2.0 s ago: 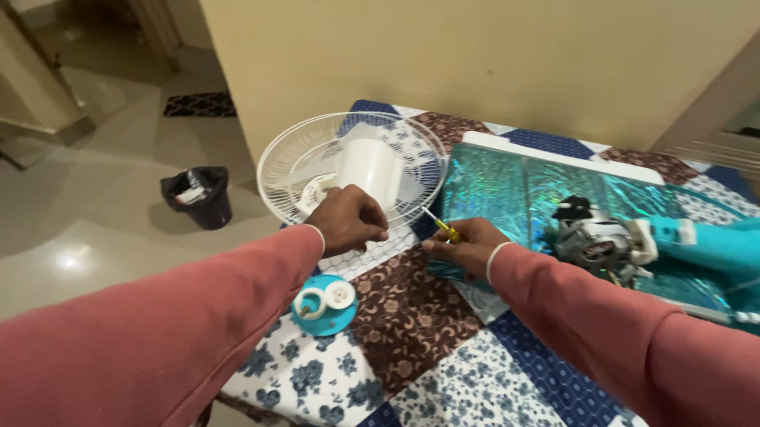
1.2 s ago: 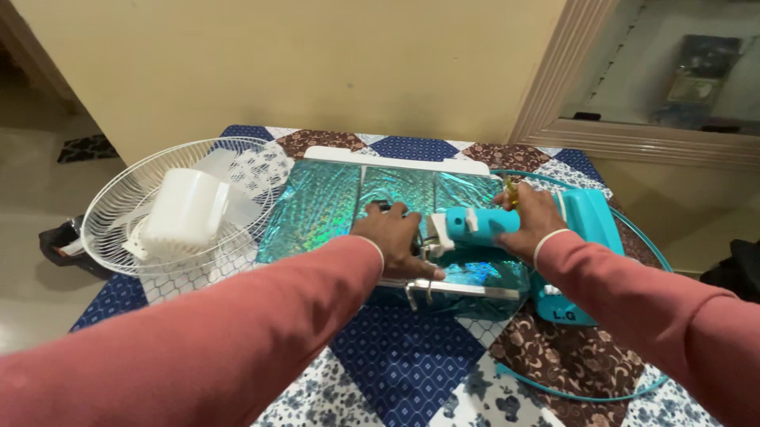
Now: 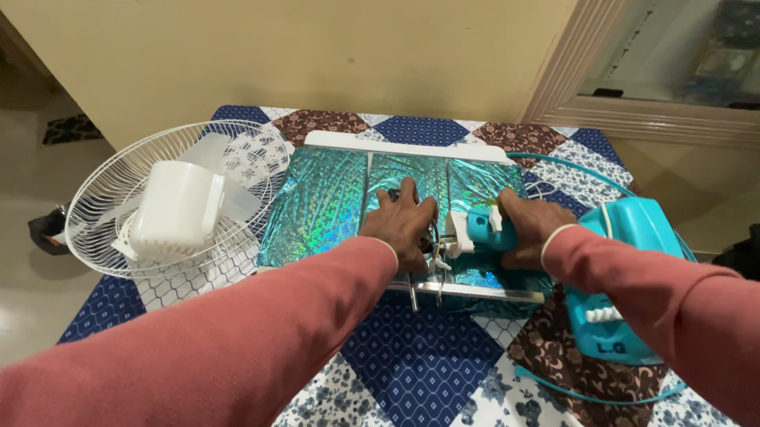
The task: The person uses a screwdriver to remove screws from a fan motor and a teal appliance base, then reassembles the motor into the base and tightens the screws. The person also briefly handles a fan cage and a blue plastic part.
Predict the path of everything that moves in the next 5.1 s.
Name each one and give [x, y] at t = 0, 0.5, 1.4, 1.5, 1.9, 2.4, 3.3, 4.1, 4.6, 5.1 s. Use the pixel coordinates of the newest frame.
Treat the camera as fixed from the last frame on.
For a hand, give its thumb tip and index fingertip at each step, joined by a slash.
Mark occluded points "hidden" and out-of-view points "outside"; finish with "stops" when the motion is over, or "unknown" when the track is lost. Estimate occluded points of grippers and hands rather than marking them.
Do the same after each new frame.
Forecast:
yellow-handled screwdriver: [494, 199] [495, 206] [494, 192] [504, 181] [492, 181] [491, 186] [492, 178] [499, 168] [489, 190] [494, 200]
metal fan motor with white bracket: [410, 231] [407, 239] [415, 216] [418, 217] [414, 212] [417, 213] [406, 211] stops
teal fan base with neck: [594, 251] [615, 247] [625, 242] [618, 250] [608, 267] [606, 220] [596, 255] [567, 208] [567, 202] [566, 200]
left hand: [415, 268]/[429, 218] [419, 275]/[428, 223] [424, 244]/[458, 202] [426, 248]/[447, 201] [424, 246]/[428, 201] [424, 236]/[444, 210] [412, 244]/[433, 204] [442, 257]/[445, 172] [424, 249]/[454, 184] [417, 252]/[455, 193]
right hand: [507, 260]/[508, 212] [516, 261]/[502, 219] [515, 245]/[512, 213] [508, 238]/[513, 200] [497, 243]/[505, 197] [515, 240]/[498, 197] [494, 231]/[505, 194] [485, 222]/[497, 182] [479, 206]/[489, 185] [490, 223]/[479, 204]

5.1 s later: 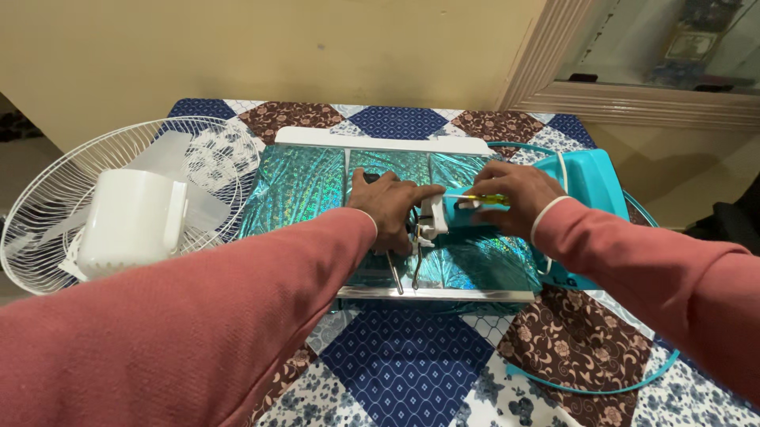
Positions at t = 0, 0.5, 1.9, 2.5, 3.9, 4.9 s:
yellow-handled screwdriver: [481, 198] [500, 178] [460, 168] [424, 167] [488, 134] [509, 140]
metal fan motor with white bracket: [394, 213] [389, 215] [333, 204] [308, 195] [344, 213] [355, 213]
teal fan base with neck: [560, 202] [559, 204] [544, 186] [491, 138] [552, 155] [569, 176]
left hand: [403, 256]/[440, 191] [404, 255]/[436, 187] [347, 232]/[371, 157] [322, 228]/[346, 159] [364, 236]/[390, 162] [382, 229]/[422, 159]
right hand: [478, 222]/[466, 203] [466, 216]/[478, 177] [473, 207]/[444, 154] [441, 191]/[404, 146] [510, 179]/[477, 138] [546, 187]/[535, 171]

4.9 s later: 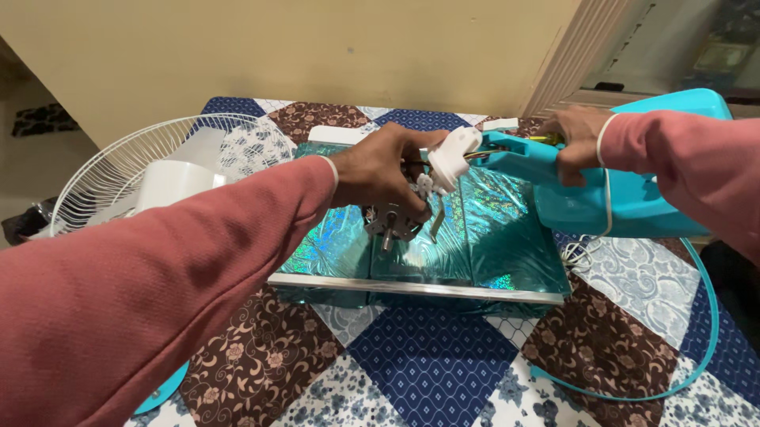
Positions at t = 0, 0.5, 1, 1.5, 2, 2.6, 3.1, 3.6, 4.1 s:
yellow-handled screwdriver: [543, 138] [581, 136] [570, 131] [566, 129] [543, 140] [514, 163] [479, 163] [494, 156] [654, 155]
metal fan motor with white bracket: [397, 202] [450, 192] [457, 193] [415, 198] [379, 199] [354, 195] [339, 187] stops
teal fan base with neck: [603, 173] [611, 185] [607, 205] [603, 183] [621, 176] [592, 184] [546, 154] [540, 162] [560, 203]
left hand: [424, 218]/[463, 152] [489, 209]/[514, 164] [498, 207]/[520, 159] [458, 209]/[477, 166] [414, 213]/[437, 173] [360, 223]/[393, 185] [346, 205]/[379, 167] [346, 204]/[380, 165] [348, 214]/[379, 172]
right hand: [580, 184]/[568, 168] [593, 183]/[571, 164] [582, 188]/[568, 151] [583, 178]/[561, 146] [580, 183]/[551, 158] [540, 200]/[512, 157] [511, 191]/[474, 147] [491, 174]/[488, 148] [591, 187]/[645, 163]

